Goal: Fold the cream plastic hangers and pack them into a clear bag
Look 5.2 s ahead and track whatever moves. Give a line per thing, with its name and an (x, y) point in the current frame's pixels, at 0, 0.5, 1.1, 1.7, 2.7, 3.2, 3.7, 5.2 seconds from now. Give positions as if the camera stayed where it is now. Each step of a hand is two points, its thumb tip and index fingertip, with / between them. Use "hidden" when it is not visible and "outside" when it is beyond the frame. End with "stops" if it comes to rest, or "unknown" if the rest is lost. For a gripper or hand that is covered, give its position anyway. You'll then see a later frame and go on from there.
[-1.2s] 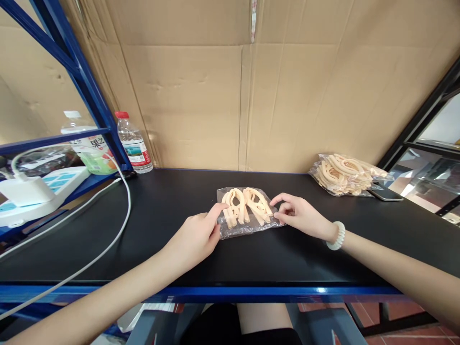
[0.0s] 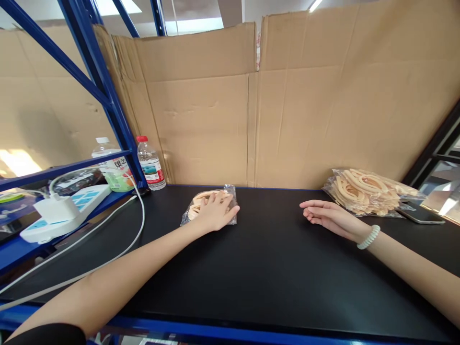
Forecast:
clear bag of folded cream hangers: (210, 206) (205, 205) (201, 202) (195, 194) (191, 189) stops
left hand: (238, 208)/(233, 197) (224, 206)/(225, 185) (220, 197)/(209, 184) (214, 185)/(194, 180) (264, 242)/(271, 238) (225, 204)/(225, 191) (207, 199)/(207, 188) (248, 227)/(255, 215)
right hand: (309, 209)/(302, 207) (308, 210)/(301, 208) (306, 211)/(300, 209) (307, 212)/(300, 211) (302, 212)/(297, 214) (367, 184)/(359, 183) (350, 190)/(343, 188) (406, 174)/(409, 174)

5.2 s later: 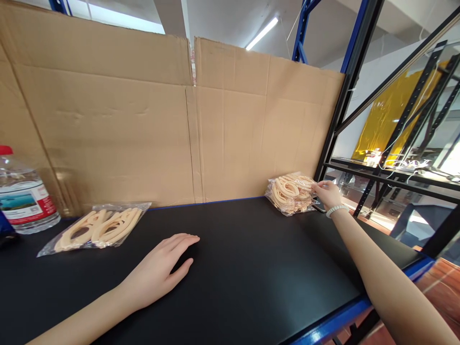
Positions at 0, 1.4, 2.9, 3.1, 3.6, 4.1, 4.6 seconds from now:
clear bag of loose cream hangers: (295, 186) (282, 179) (211, 239) (211, 240) (210, 239) (205, 242) (206, 242)
right hand: (313, 181)/(314, 180) (296, 181)/(301, 183) (252, 222)/(250, 218) (244, 221)/(243, 213) (243, 209)/(244, 210) (240, 223)/(236, 223) (237, 227)/(243, 236)

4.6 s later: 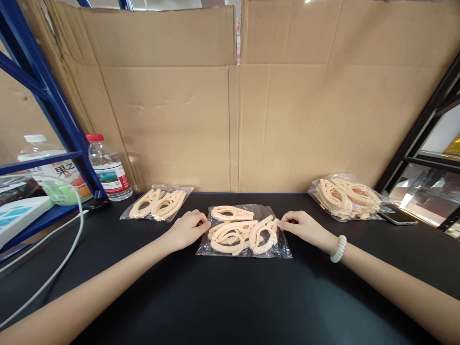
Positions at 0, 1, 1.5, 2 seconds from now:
clear bag of loose cream hangers: (243, 232) (256, 217) (253, 209) (244, 208)
left hand: (212, 222)/(206, 231) (229, 189)/(238, 193) (230, 178)/(236, 179) (212, 174)/(226, 174)
right hand: (277, 222)/(282, 232) (290, 210)/(289, 217) (285, 208)/(279, 205) (280, 212)/(273, 206)

